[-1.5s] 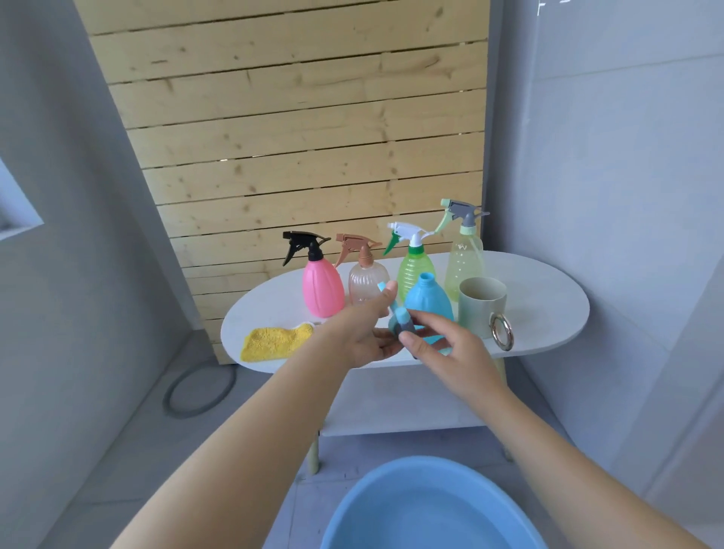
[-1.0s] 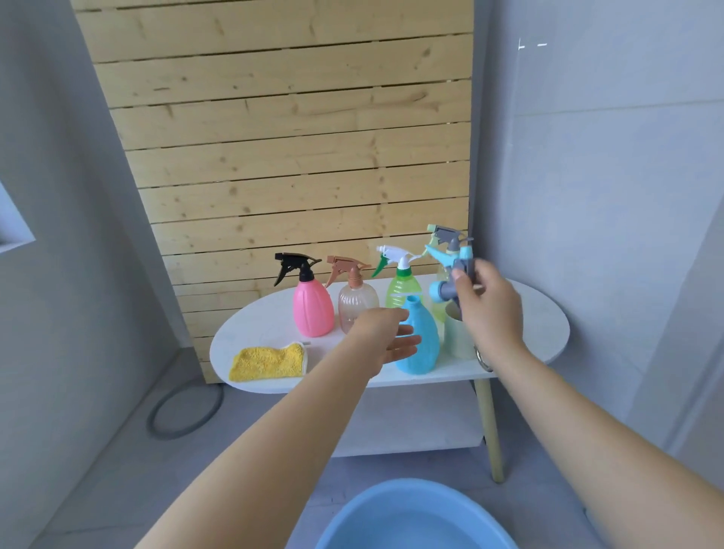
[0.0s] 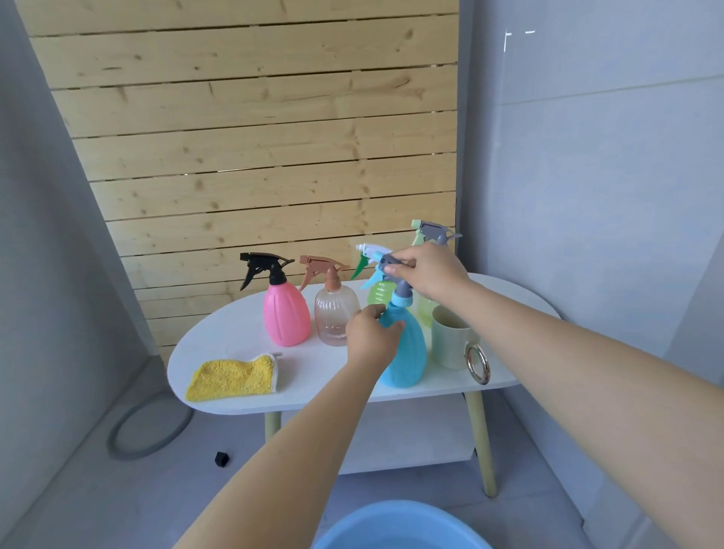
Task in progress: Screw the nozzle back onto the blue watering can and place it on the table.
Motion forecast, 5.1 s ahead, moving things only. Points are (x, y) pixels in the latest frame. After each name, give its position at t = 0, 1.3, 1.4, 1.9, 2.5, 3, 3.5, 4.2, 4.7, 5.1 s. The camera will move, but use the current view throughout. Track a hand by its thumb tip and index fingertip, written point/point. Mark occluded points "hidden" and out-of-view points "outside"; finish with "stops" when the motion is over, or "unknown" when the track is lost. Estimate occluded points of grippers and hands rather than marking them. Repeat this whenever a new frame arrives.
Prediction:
gray and blue spray nozzle: (393, 273) (392, 281) (393, 282) (406, 288) (401, 278) (398, 285) (386, 273) (395, 279) (401, 289) (399, 292)
left hand: (399, 317)/(381, 301) (408, 327)/(377, 311) stops
right hand: (385, 261)/(382, 265) (387, 287)/(379, 277) (384, 290)/(386, 282) (389, 284)/(391, 276) (402, 286)/(398, 277) (376, 276)/(409, 282) (399, 277)/(372, 258) (386, 284)/(380, 272) (386, 276)/(382, 278) (394, 281)/(388, 281)

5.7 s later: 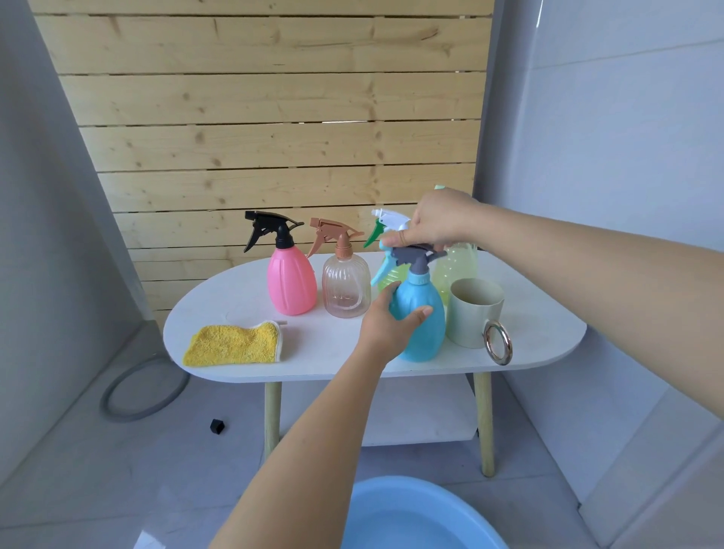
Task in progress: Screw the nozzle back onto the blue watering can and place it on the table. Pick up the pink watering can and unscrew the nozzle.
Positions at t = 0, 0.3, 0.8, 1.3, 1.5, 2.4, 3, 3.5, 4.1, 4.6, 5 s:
blue spray bottle body: (419, 320) (418, 319) (418, 319) (419, 319) (418, 319) (418, 319) (421, 318) (342, 297) (234, 287) (240, 282) (237, 281)
gray and blue spray nozzle: (407, 257) (417, 243) (430, 258) (424, 255) (420, 256) (409, 258) (411, 247) (325, 225) (207, 228) stops
left hand: (429, 303)/(398, 281) (428, 301)/(396, 279) (429, 301)/(396, 278) (430, 302)/(397, 278) (429, 301)/(397, 278) (430, 302)/(398, 279) (447, 318)/(398, 280) (366, 294)/(327, 267) (252, 283)/(215, 265) (255, 279)/(202, 259) (260, 276)/(272, 270)
right hand: (380, 241)/(427, 252) (399, 233)/(410, 230) (404, 247)/(418, 249) (432, 249)/(405, 244) (431, 253)/(406, 244) (384, 245)/(405, 237) (420, 242)/(415, 236) (377, 275)/(368, 249) (280, 292)/(276, 268) (278, 284)/(304, 254) (276, 280)/(302, 262)

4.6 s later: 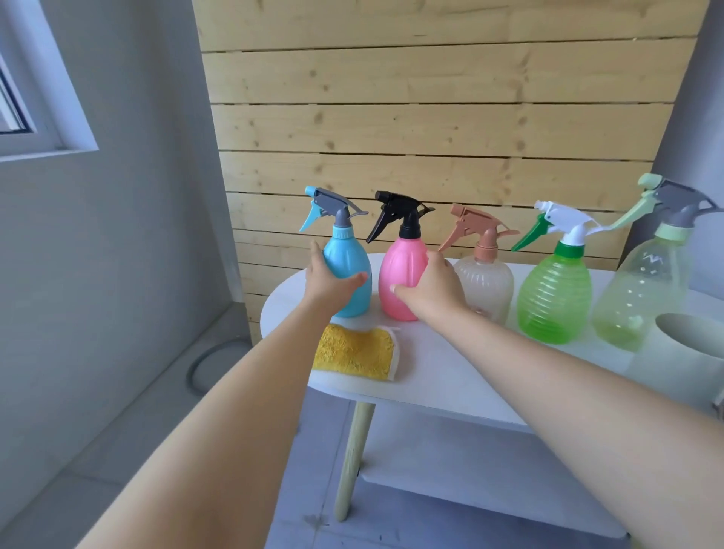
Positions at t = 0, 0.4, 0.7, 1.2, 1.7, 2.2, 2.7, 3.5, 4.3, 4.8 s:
pink spray bottle body: (404, 278) (401, 279) (401, 286) (504, 336) (595, 547) outside outside outside outside outside
black spray nozzle: (400, 209) (392, 209) (392, 211) (469, 220) (497, 434) (465, 533) (489, 548) (478, 543) (408, 442) (479, 370)
left hand: (366, 273)/(310, 243) (376, 270)/(390, 265) (373, 264)/(383, 251) (460, 304)/(470, 296) (495, 423)/(452, 403) (462, 484)/(439, 506) (494, 537)/outside (487, 532)/(480, 527) (398, 425)/(408, 465) (472, 373)/(473, 391)
right hand: (395, 283)/(427, 250) (392, 278)/(421, 261) (394, 281)/(420, 261) (475, 334)/(516, 271) outside/(563, 448) outside/(528, 524) outside/(540, 536) outside/(569, 532) outside/(626, 540) outside/(631, 488)

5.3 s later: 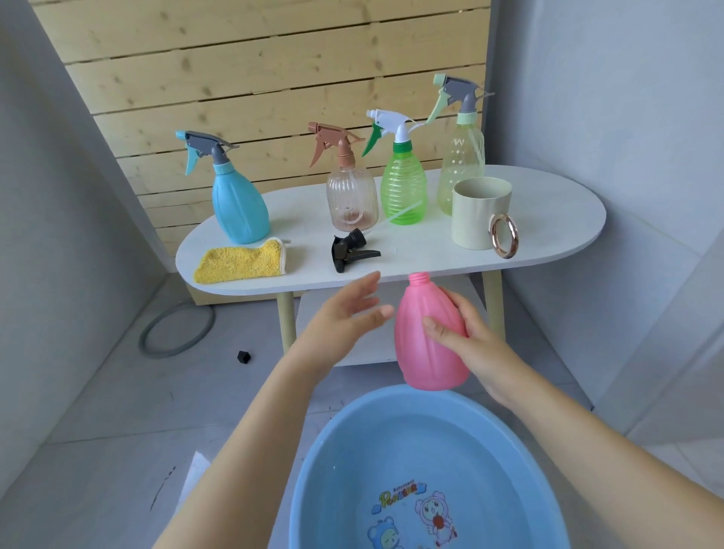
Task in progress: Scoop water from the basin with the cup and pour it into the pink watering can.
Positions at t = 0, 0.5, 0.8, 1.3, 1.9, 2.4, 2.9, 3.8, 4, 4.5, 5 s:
pink spray bottle body: (430, 335) (413, 319) (419, 294) (406, 315) (360, 467) (372, 506) (372, 508) (379, 517) (385, 516) (393, 510) (394, 511)
cream cup with metal ring handle: (480, 213) (480, 213) (480, 213) (488, 241) (439, 447) (444, 465) (441, 471) (437, 462) (432, 453) (415, 437) (405, 431)
left hand: (394, 311)/(384, 273) (431, 331)/(384, 272) (448, 302)/(402, 265) (435, 332)/(390, 283) (379, 492)/(345, 428) (394, 528)/(361, 464) (393, 516)/(362, 463) (401, 534)/(374, 472) (405, 539)/(376, 471) (410, 536)/(386, 469) (412, 533)/(387, 466)
right hand: (423, 317)/(430, 284) (447, 273)/(447, 269) (503, 239)/(518, 222) (494, 221)/(507, 240) (446, 416)/(465, 428) (445, 455)/(454, 444) (447, 467)/(448, 437) (451, 463)/(444, 448) (448, 456)/(443, 433) (436, 445)/(432, 409) (423, 445)/(421, 406)

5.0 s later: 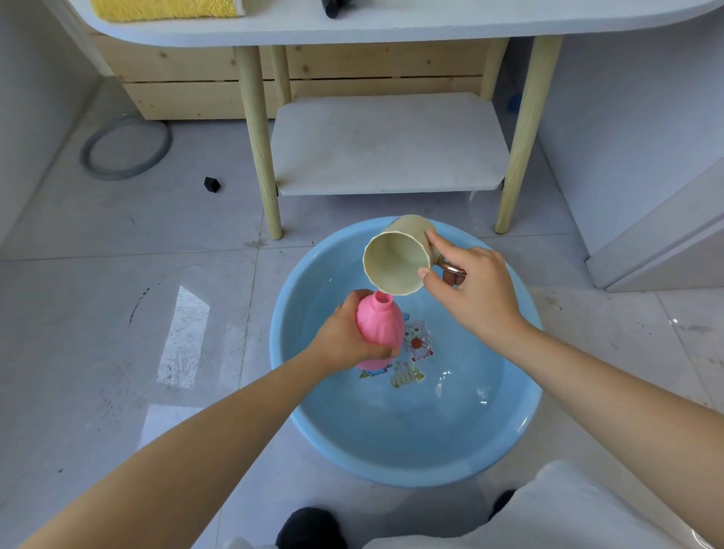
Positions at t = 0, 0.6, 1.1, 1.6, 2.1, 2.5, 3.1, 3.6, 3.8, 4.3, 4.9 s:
pink spray bottle body: (379, 331) (378, 329) (376, 328) (377, 327) (378, 327) (377, 326) (376, 326) (375, 326) (375, 325) (363, 324) (363, 323)
cream cup with metal ring handle: (400, 256) (400, 250) (399, 245) (396, 244) (393, 240) (392, 239) (387, 239) (384, 238) (401, 235) (442, 278) (424, 294)
left hand: (395, 349)/(374, 293) (395, 346)/(373, 291) (392, 348)/(372, 292) (393, 347)/(373, 291) (393, 345)/(372, 289) (393, 344)/(372, 287) (392, 343)/(370, 287) (392, 344)/(370, 289) (391, 344)/(368, 285) (380, 335)/(357, 285) (387, 336)/(356, 284)
right hand: (422, 267)/(424, 228) (423, 263)/(423, 227) (422, 260)/(423, 224) (420, 260)/(421, 223) (416, 260)/(416, 222) (414, 260)/(414, 222) (412, 263)/(410, 220) (409, 266)/(406, 225) (417, 255)/(428, 218) (453, 308)/(454, 274) (436, 291)/(442, 272)

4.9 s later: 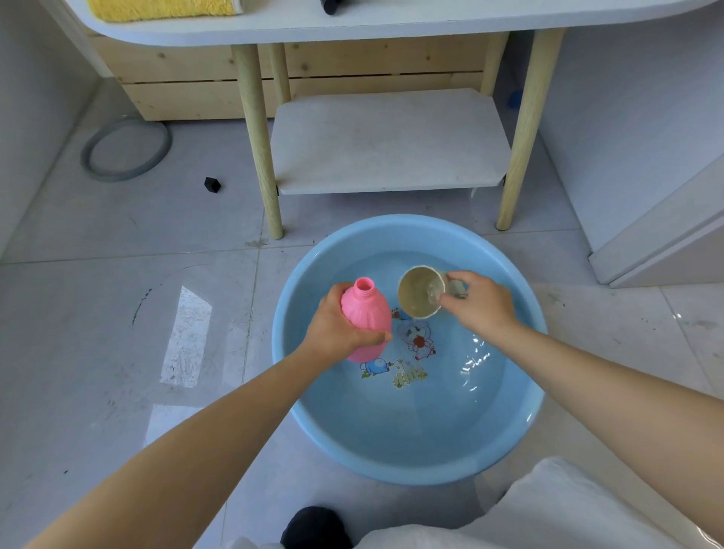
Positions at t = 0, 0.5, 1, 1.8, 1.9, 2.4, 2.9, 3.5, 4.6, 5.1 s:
cream cup with metal ring handle: (425, 292) (411, 253) (400, 245) (393, 235) (393, 233) (388, 234) (384, 234) (407, 230) (428, 291) (412, 251)
left hand: (389, 334)/(358, 283) (394, 339)/(371, 290) (398, 339)/(375, 289) (399, 336)/(375, 287) (398, 336)/(374, 287) (397, 338)/(373, 289) (398, 339)/(374, 289) (395, 339)/(371, 289) (393, 339)/(368, 288) (394, 337)/(374, 291)
right hand: (438, 289)/(443, 270) (435, 258)/(437, 235) (417, 262)/(421, 224) (411, 258)/(414, 220) (412, 257)/(415, 219) (410, 258)/(409, 219) (410, 260)/(407, 220) (421, 256)/(426, 219) (444, 289)/(446, 272) (436, 256)/(438, 231)

